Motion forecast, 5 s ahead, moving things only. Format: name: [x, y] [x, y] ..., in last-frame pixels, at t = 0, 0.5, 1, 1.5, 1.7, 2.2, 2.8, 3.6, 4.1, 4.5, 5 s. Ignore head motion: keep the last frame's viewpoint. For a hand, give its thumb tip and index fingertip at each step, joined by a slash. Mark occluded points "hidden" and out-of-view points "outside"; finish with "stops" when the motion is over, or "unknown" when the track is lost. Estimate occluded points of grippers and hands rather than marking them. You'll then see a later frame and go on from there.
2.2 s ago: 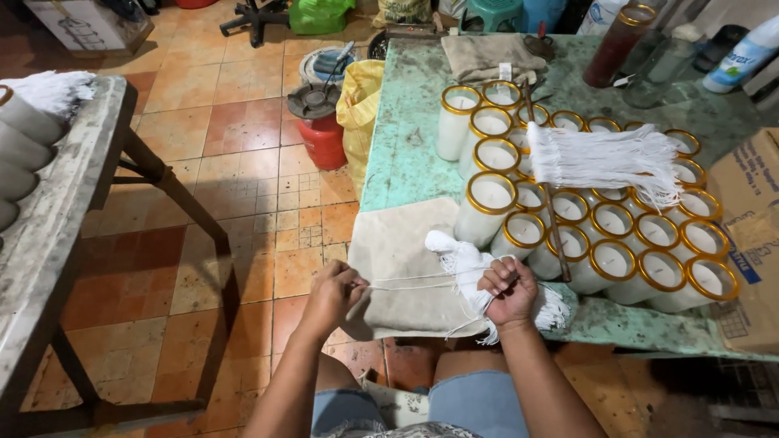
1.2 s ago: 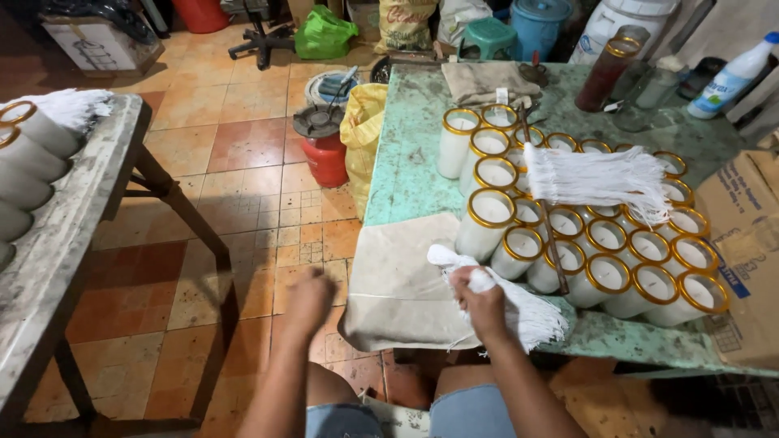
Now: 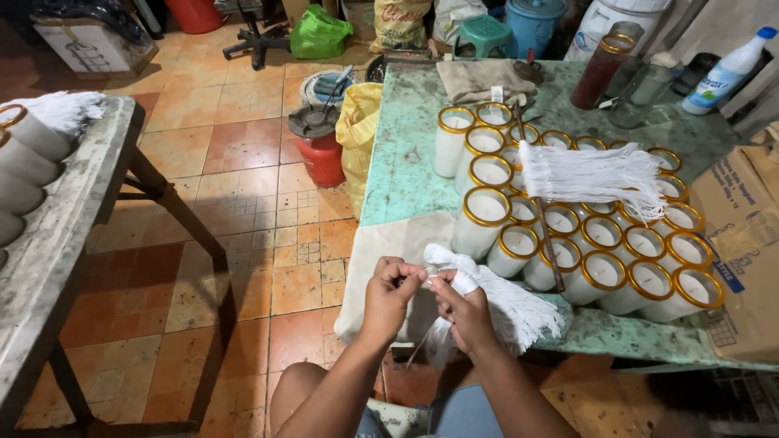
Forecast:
small bunch of looped white wicks: [453, 310] [458, 303] [451, 311] [456, 322] [460, 318] [490, 291] [497, 305] [477, 282] [473, 280] [480, 281] [467, 285]
white wick string: [428, 279] [436, 281] [444, 279] [451, 285] [461, 284] hidden hidden hidden hidden hidden hidden
white wick string: hidden hidden hidden hidden hidden hidden hidden hidden [434, 269] [402, 265] [330, 264]
left hand: [424, 274]/[423, 273] [432, 283]/[432, 281] [439, 283]/[438, 277] [439, 280]/[440, 283] [440, 283]/[445, 283] [467, 317]/[467, 314] [430, 270]/[428, 262] [436, 276]/[432, 272] [434, 278]/[428, 269] [363, 251]/[371, 249] [387, 277]/[387, 277]
right hand: [435, 279]/[435, 278] [438, 283]/[437, 280] [464, 272]/[456, 279] [469, 283]/[440, 253] [485, 273]/[446, 258] [467, 297]/[486, 241] [502, 266]/[480, 257] [468, 261]/[450, 258] [464, 260]/[445, 263] [466, 257]/[451, 254] [431, 293]/[433, 267]

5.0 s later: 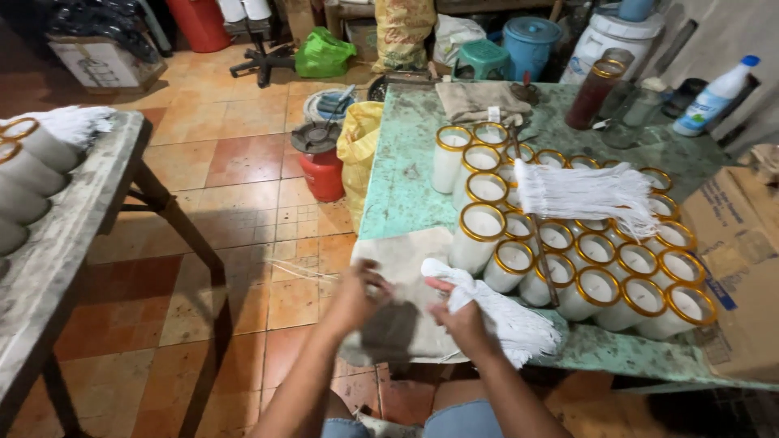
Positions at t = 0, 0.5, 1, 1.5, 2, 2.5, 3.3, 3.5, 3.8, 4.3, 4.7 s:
small bunch of looped white wicks: [464, 298] [466, 315] [478, 326] [479, 321] [480, 324] [473, 309] [434, 357] [437, 342] [454, 313] [459, 314] [450, 319]
white wick string: [329, 276] [433, 299] [418, 314] [432, 306] [423, 292] [392, 315] [441, 319] [421, 295] [426, 290] [432, 288] [441, 288]
left hand: [385, 290]/[384, 289] [413, 300]/[411, 312] [353, 304]/[355, 299] [387, 295]/[388, 291] [378, 285]/[373, 280] [332, 295]/[338, 290] [441, 316]/[444, 311] [421, 289]/[422, 287] [420, 292]/[421, 288] [428, 293]/[427, 293] [429, 294]/[430, 290]
right hand: [428, 306]/[431, 280] [472, 283]/[473, 301] [507, 289]/[501, 288] [508, 289]/[501, 286] [505, 291]/[500, 288] [451, 302]/[454, 299] [429, 307]/[422, 308] [426, 298]/[424, 296] [434, 294]/[432, 297] [438, 294]/[435, 292] [466, 282]/[455, 283]

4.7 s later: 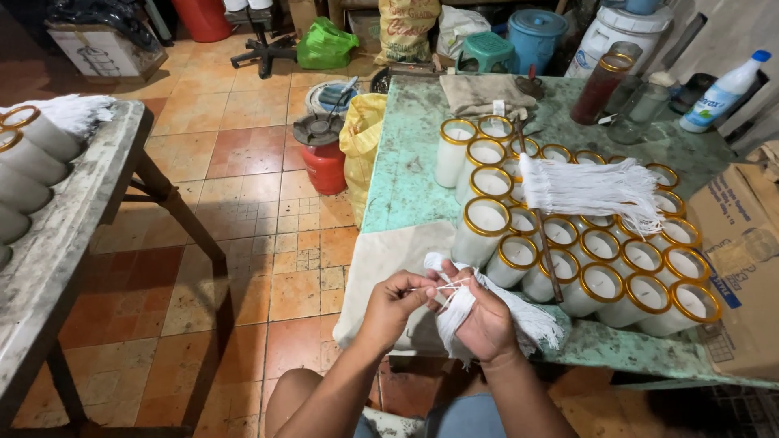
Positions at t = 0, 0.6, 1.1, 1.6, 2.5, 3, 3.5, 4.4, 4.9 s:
small bunch of looped white wicks: [454, 316] [535, 307] [475, 292] [473, 287] [466, 294] [465, 310] stops
white wick string: hidden hidden hidden [390, 268] [412, 280] [422, 286] [410, 324] [406, 296] [398, 290]
left hand: [433, 290]/[434, 286] [425, 286]/[425, 284] [434, 275]/[431, 272] [353, 261]/[352, 261] [450, 296]/[458, 290] [407, 281]/[408, 277] [358, 316]/[359, 310] [354, 301]/[349, 301] [337, 289]/[333, 286]
right hand: [470, 279]/[459, 279] [590, 262]/[585, 236] [451, 279]/[460, 255] [456, 274]/[456, 254] [450, 307]/[443, 279] [463, 275]/[463, 279] [485, 272]/[477, 271] [492, 274]/[487, 272] [484, 276]/[486, 277]

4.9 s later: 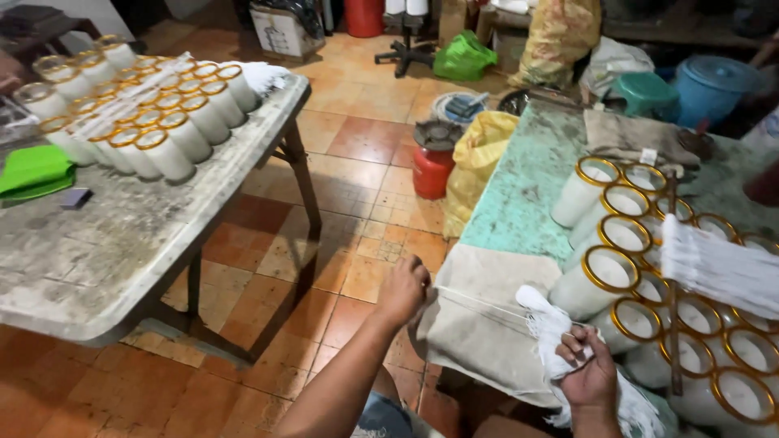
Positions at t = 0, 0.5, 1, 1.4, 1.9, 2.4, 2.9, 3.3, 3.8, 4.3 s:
small bunch of looped white wicks: [560, 359] [533, 339] [554, 347] [506, 394] [553, 348] [562, 354] [549, 349] [561, 359] [601, 367] [558, 336]
white wick string: [487, 309] [498, 318] [515, 332] [498, 346] [523, 328] [533, 325] [536, 328] hidden hidden hidden
left hand: [428, 286]/[425, 282] [494, 318]/[499, 303] [519, 332]/[513, 331] [524, 350]/[527, 341] [522, 333]/[521, 330] [527, 328]/[525, 327] [529, 331]/[530, 326] [528, 341]/[533, 335] [511, 298]/[514, 300] [521, 303]/[523, 301]
right hand: [587, 329]/[589, 331] [513, 340]/[514, 328] [525, 332]/[524, 332] [510, 338]/[490, 326] [533, 331]/[529, 335] [534, 333]/[532, 326] [571, 329]/[551, 318] [541, 354]/[544, 357] [611, 336]/[638, 314] [528, 322]/[557, 297]

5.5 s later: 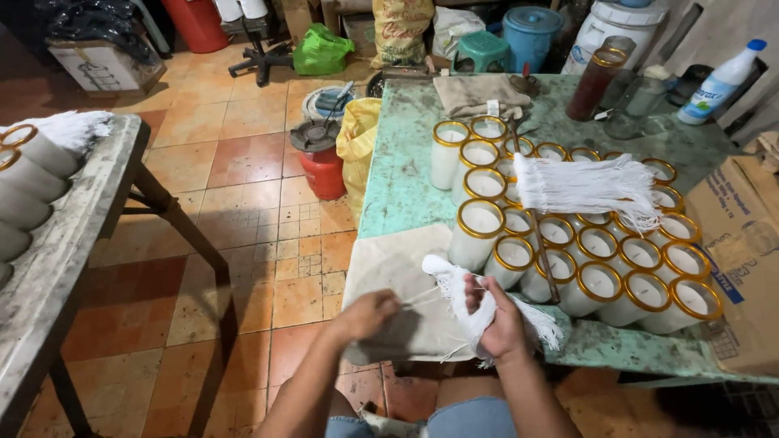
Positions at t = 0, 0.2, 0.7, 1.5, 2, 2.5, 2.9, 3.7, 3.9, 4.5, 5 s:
small bunch of looped white wicks: [477, 321] [481, 323] [481, 323] [485, 323] [455, 306] [431, 358] [451, 313] [457, 316] [455, 311] [444, 320] [453, 325]
white wick string: [424, 298] [410, 298] [418, 302] [405, 287] [418, 302] [444, 325] [424, 293] [423, 296] [424, 296] [431, 311] [458, 302]
left hand: [400, 304]/[400, 311] [361, 294]/[355, 297] [369, 314]/[370, 311] [348, 287]/[341, 286] [425, 301]/[429, 292] [436, 323]/[437, 319] [419, 296]/[419, 292] [420, 298]/[418, 301] [419, 298]/[416, 301] [432, 302]/[434, 296] [448, 300]/[448, 296]
right hand: [488, 278]/[479, 285] [499, 283]/[493, 289] [508, 286]/[502, 288] [497, 289]/[496, 289] [426, 302]/[424, 300] [427, 315]/[420, 315] [430, 301]/[428, 301] [428, 301]/[427, 299] [440, 294]/[434, 299] [433, 333]/[431, 313] [457, 322]/[445, 291]

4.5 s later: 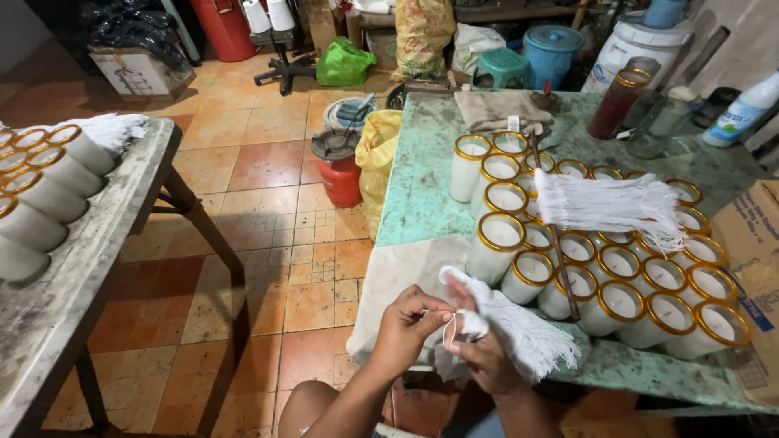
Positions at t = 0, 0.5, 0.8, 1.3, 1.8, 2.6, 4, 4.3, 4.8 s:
small bunch of looped white wicks: [463, 333] [472, 339] [457, 349] [568, 329] [498, 308] [490, 309] [482, 339] [502, 338] [499, 337]
white wick string: [449, 324] [477, 316] [463, 320] hidden hidden hidden hidden hidden hidden
white wick string: hidden hidden hidden hidden hidden hidden [448, 322] [435, 323] [430, 316]
left hand: [450, 314]/[452, 309] [466, 314]/[466, 310] [463, 309]/[465, 306] [458, 323]/[456, 323] [455, 286]/[455, 282] [409, 279]/[410, 275] [424, 332]/[429, 337] [385, 318]/[382, 322] [447, 364]/[439, 354]
right hand: [450, 345]/[449, 325] [475, 336]/[464, 304] [446, 355]/[449, 359] [615, 282]/[613, 255] [484, 299]/[477, 280] [465, 306]/[479, 277] [477, 306]/[473, 309] [527, 300]/[522, 302] [529, 300]/[508, 290]

